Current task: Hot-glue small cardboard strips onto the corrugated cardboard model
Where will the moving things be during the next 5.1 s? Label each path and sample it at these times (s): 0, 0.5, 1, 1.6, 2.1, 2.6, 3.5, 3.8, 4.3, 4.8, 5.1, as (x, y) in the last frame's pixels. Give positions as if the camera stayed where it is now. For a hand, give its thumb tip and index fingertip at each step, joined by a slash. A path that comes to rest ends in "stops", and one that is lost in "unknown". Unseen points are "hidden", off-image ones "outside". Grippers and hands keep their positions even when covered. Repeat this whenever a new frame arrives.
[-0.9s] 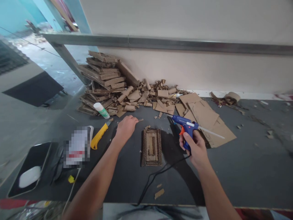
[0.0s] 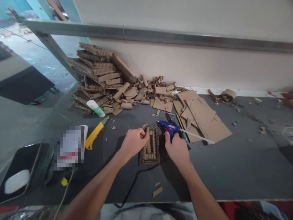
blue hot glue gun: (170, 128) (169, 148) (168, 129) (172, 124) (192, 108) (179, 111) (163, 115) (162, 117) (155, 125) (154, 126) (153, 128)
small corrugated cardboard strip: (147, 132) (149, 130) (148, 129) (143, 122) (129, 118) (132, 116) (140, 111) (141, 112) stops
left hand: (148, 133)/(142, 141) (147, 136)/(144, 142) (149, 132)/(144, 140) (142, 123)/(141, 128) (130, 117)/(130, 122) (132, 114)/(132, 119) (139, 110)/(138, 115) (140, 110)/(138, 115) stops
right hand: (167, 133)/(170, 139) (158, 130)/(153, 130) (167, 136)/(172, 139) (171, 135)/(174, 134) (187, 123)/(185, 114) unknown

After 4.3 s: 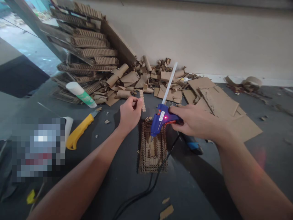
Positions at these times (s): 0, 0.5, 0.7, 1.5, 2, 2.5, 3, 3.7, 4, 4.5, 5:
blue hot glue gun: (162, 118) (160, 119) (159, 122) (161, 116) (161, 114) (161, 113) (161, 113) (162, 113) (162, 113) (162, 112) (158, 122)
left hand: (141, 99)/(140, 105) (142, 99)/(140, 106) (142, 99)/(140, 106) (142, 100)/(141, 106) (142, 100)/(141, 106) (143, 100)/(141, 106) (143, 100)/(141, 106) (143, 100)/(141, 106) (143, 100)/(141, 106) (146, 106)/(143, 108) (167, 92)/(160, 96)
right hand: (172, 122)/(173, 122) (171, 123)/(172, 124) (170, 125)/(173, 127) (173, 120)/(169, 118) (172, 118)/(172, 117) (173, 117)/(173, 116) (171, 121)/(172, 114) (175, 117)/(174, 115) (172, 120)/(173, 114) (173, 117)/(172, 114) (169, 127)/(168, 120)

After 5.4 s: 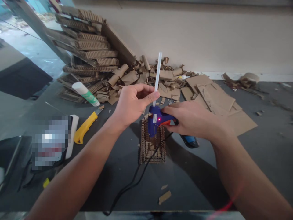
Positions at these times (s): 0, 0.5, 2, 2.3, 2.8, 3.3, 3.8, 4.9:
blue hot glue gun: (156, 119) (159, 119) (158, 110) (159, 110) (160, 111) (160, 112) (161, 111) (225, 155)
small corrugated cardboard strip: hidden hidden (146, 104) (146, 104) (145, 103) (145, 104) (146, 107) (149, 125)
left hand: (165, 94)/(158, 94) (165, 95)/(161, 97) (147, 109)/(143, 110) (146, 110)/(143, 110) (146, 109)/(142, 109) (146, 109)/(142, 108) (140, 111)/(140, 109) (151, 131)/(141, 141)
right hand: (168, 123)/(166, 118) (171, 122)/(169, 119) (168, 115)/(171, 114) (169, 115)/(172, 114) (172, 114)/(171, 115) (175, 112)/(172, 115) (172, 116)/(172, 112) (222, 164)/(229, 164)

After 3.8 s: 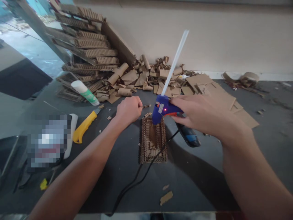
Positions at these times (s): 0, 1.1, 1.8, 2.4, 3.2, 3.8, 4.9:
blue hot glue gun: (162, 109) (227, 153) (225, 158) stops
small corrugated cardboard strip: (146, 106) (149, 123) (150, 128) (150, 128) (152, 128) stops
left hand: (140, 110)/(141, 108) (151, 130)/(142, 140) (150, 132)/(143, 139) (153, 132)/(144, 140) (155, 132)/(148, 140) (154, 131)/(148, 138) (152, 131)/(153, 132)
right hand: (173, 115)/(172, 110) (224, 163)/(231, 163) (159, 124)/(146, 124) (155, 125)/(149, 128) (159, 126)/(153, 129) (158, 125)/(153, 127) (159, 124)/(157, 128)

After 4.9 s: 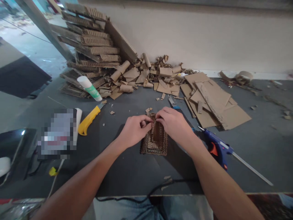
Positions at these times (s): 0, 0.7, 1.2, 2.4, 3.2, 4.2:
left hand: (153, 124)/(153, 125) (151, 125)/(150, 126) (150, 126)/(150, 126) (152, 124)/(153, 121) (149, 125)/(150, 127) (149, 126)/(148, 129)
right hand: (159, 118)/(157, 121) (157, 121)/(154, 123) (155, 124)/(153, 126) (160, 122)/(158, 125) (155, 123)/(156, 124) (155, 123)/(155, 125)

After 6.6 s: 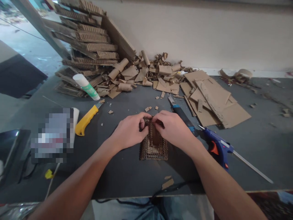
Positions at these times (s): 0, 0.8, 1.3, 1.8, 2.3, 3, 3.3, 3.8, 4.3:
rectangular corrugated cardboard model: (154, 139) (153, 140) (153, 139) (153, 139) (153, 137) (149, 116) (147, 109) stops
small corrugated cardboard strip: (152, 131) (151, 134) (151, 134) (151, 132) (150, 131) (146, 113) (144, 106) stops
left hand: (146, 127)/(151, 119) (151, 128)/(151, 119) (152, 128)/(151, 120) (148, 122)/(145, 114) (147, 121)/(145, 123) (148, 109)/(149, 116) (144, 106)/(146, 110) (145, 108)/(147, 107) (147, 109)/(149, 107)
right hand: (157, 123)/(153, 125) (158, 126)/(156, 127) (156, 125)/(155, 126) (157, 121)/(157, 124) (163, 117)/(165, 117) (160, 110)/(159, 106) (155, 116)/(150, 115) (152, 116)/(149, 115) (152, 116)/(149, 116)

